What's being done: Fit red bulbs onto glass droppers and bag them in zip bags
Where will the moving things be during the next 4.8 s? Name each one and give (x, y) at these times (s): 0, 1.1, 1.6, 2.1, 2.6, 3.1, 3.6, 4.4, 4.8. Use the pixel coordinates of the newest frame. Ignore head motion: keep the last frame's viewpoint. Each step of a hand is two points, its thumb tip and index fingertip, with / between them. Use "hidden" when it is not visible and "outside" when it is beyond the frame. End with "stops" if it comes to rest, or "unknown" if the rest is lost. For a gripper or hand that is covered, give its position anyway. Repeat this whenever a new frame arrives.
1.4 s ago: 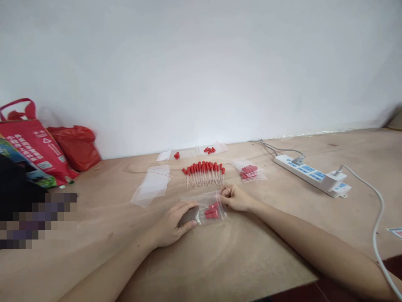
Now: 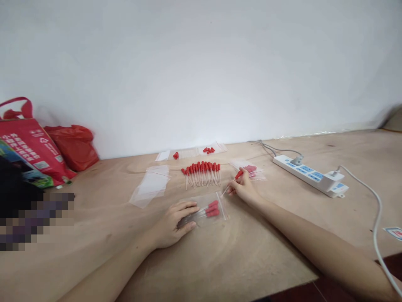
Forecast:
glass dropper with red bulb: (233, 182) (209, 202) hidden hidden hidden hidden hidden hidden hidden
glass dropper with red bulb: hidden hidden (219, 174) (224, 173) (230, 186) (229, 181) (226, 184) (213, 195) (207, 198)
right hand: (229, 183)/(237, 168) (211, 194)/(217, 196) (224, 181)/(222, 179) (225, 179)/(225, 175) (231, 187)/(229, 182) (229, 176)/(232, 170) (224, 179)/(230, 175) (214, 196)/(218, 192) (213, 196)/(216, 194)

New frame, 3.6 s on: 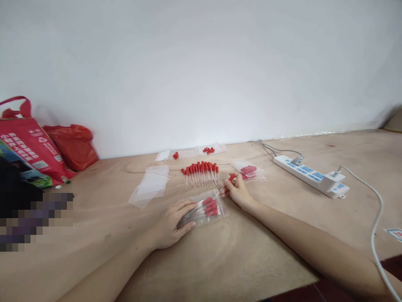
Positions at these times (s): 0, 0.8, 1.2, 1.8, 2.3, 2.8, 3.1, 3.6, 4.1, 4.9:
clear zip bag: (203, 209) (204, 208) (204, 208) (204, 209) (202, 209) (201, 209) (202, 210) (202, 210) (196, 215) (185, 226)
glass dropper with red bulb: (226, 185) (213, 195) (207, 199) (203, 202) hidden hidden hidden hidden hidden hidden
glass dropper with red bulb: hidden hidden hidden hidden (218, 175) (218, 174) (231, 181) (228, 184) (227, 187) (226, 187)
left hand: (193, 223)/(199, 206) (194, 222)/(200, 205) (193, 222)/(200, 206) (193, 222)/(200, 205) (193, 223)/(201, 207) (192, 224)/(201, 206) (193, 224)/(201, 207) (193, 224)/(200, 206) (189, 211)/(187, 200) (194, 224)/(190, 215)
right hand: (224, 179)/(230, 176) (213, 196)/(218, 192) (212, 196)/(215, 194) (212, 201)/(213, 202) (221, 176)/(221, 174) (222, 177)/(220, 176) (229, 181)/(233, 167) (225, 185)/(230, 172) (225, 186)/(227, 174) (224, 186)/(227, 174)

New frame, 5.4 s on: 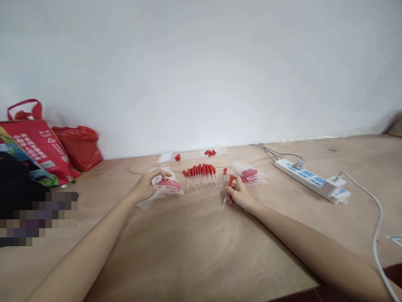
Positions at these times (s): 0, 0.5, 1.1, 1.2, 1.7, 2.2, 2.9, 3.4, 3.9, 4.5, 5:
clear zip bag: hidden (152, 185) (183, 207) (192, 217) (199, 213) (203, 212) (196, 210) (198, 213) (207, 209) (205, 212) (208, 210)
glass dropper with red bulb: (228, 190) (228, 190) (228, 189) (228, 189) (225, 188) (217, 193) (219, 195) (214, 205) (218, 204) (211, 212) (209, 213)
left hand: (169, 183)/(165, 182) (150, 189)/(144, 186) (179, 200)/(179, 192) (188, 206)/(188, 197) (197, 224)/(202, 207) (203, 226)/(209, 200) (198, 227)/(207, 210) (202, 232)/(214, 211) (188, 198)/(190, 190) (189, 202)/(189, 194) (197, 230)/(209, 221)
right hand: (225, 188)/(228, 177) (225, 188)/(227, 177) (225, 187)/(229, 177) (225, 187)/(229, 176) (225, 183)/(231, 176) (218, 189)/(222, 188) (220, 192)/(225, 189) (216, 208)/(217, 203) (226, 207)/(227, 200) (219, 218)/(215, 212) (225, 198)/(223, 199)

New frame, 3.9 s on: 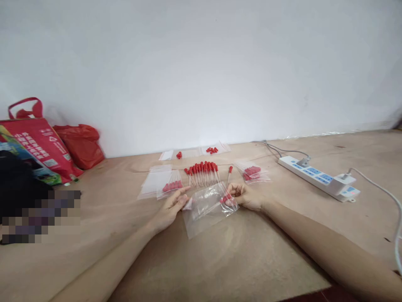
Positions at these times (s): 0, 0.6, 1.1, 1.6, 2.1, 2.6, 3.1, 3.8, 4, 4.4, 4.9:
glass dropper with red bulb: (220, 202) (213, 211) (211, 212) (211, 212) (211, 212) (211, 212) hidden hidden hidden hidden hidden
glass dropper with red bulb: (229, 175) (229, 175) (229, 175) (229, 176) (234, 182) (216, 198) (210, 208) hidden hidden hidden hidden
glass dropper with red bulb: hidden hidden hidden hidden hidden hidden (218, 174) (221, 172) (223, 172) (223, 172) (237, 179)
left hand: (189, 197)/(191, 188) (191, 200)/(190, 192) (199, 229)/(211, 220) (198, 229)/(209, 209) (198, 229)/(206, 206) (199, 229)/(206, 203) (199, 229)/(207, 211) stops
right hand: (229, 206)/(229, 199) (222, 217)/(217, 211) (227, 196)/(226, 197) (226, 177)/(226, 171) (232, 182)/(236, 171) (221, 199)/(224, 197) (229, 183)/(226, 182) (230, 185)/(226, 185) (231, 181)/(229, 181) (230, 179)/(224, 172) (233, 177)/(234, 179)

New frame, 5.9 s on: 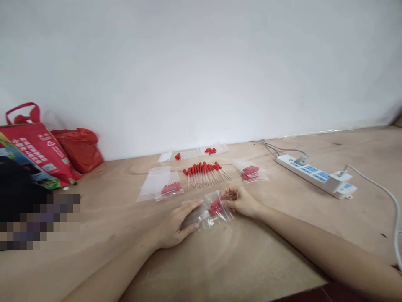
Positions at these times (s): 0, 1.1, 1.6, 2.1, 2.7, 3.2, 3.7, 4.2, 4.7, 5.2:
glass dropper with red bulb: hidden (223, 171) (227, 180) (237, 176) (229, 188) (210, 204) (208, 206) hidden hidden hidden
glass dropper with red bulb: hidden hidden (220, 177) (220, 177) (220, 177) (220, 177) (220, 177) (219, 175) (237, 183) (233, 185)
left hand: (196, 225)/(203, 202) (197, 227)/(206, 212) (197, 227)/(206, 212) (197, 227)/(205, 212) (196, 225)/(204, 204) (197, 226)/(204, 203) (197, 226)/(206, 210) (196, 227)/(205, 211) (197, 226)/(206, 210) (196, 226)/(205, 206)
right hand: (219, 204)/(222, 197) (227, 178)/(227, 172) (232, 185)/(232, 175) (237, 183)/(236, 166) (228, 184)/(235, 182) (216, 200)/(218, 204) (227, 178)/(228, 175) (224, 169)/(226, 171) (243, 172)/(246, 174) (240, 177)/(243, 177)

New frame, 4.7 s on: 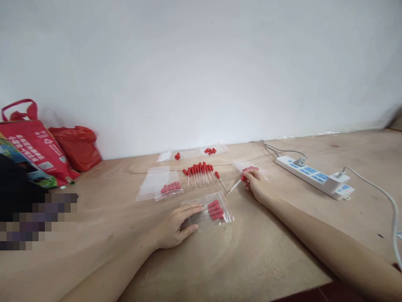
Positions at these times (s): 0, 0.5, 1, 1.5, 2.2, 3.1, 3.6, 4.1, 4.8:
clear zip bag: (209, 211) (209, 210) (209, 209) (207, 211) (211, 206) (241, 171) (236, 172) stops
clear zip bag: hidden hidden hidden hidden hidden (153, 180) (153, 173) (180, 224) (202, 215)
glass dropper with red bulb: (237, 183) (233, 186) (216, 198) (209, 203) hidden hidden hidden hidden hidden
glass dropper with red bulb: (220, 180) (220, 180) (220, 180) (220, 180) (220, 180) (220, 180) (220, 180) (226, 182) (234, 186)
left hand: (197, 226)/(206, 210) (196, 226)/(205, 206) (197, 225)/(205, 205) (196, 225)/(205, 206) (200, 218)/(204, 198) (151, 180)/(145, 179) (145, 172)/(142, 174) (184, 204)/(184, 201) (203, 227)/(211, 211)
right hand: (243, 172)/(246, 175) (240, 177)/(243, 178) (220, 194)/(224, 193) (214, 199)/(213, 207) (216, 193)/(221, 196) (244, 168)/(239, 164) (247, 176)/(240, 171) unknown

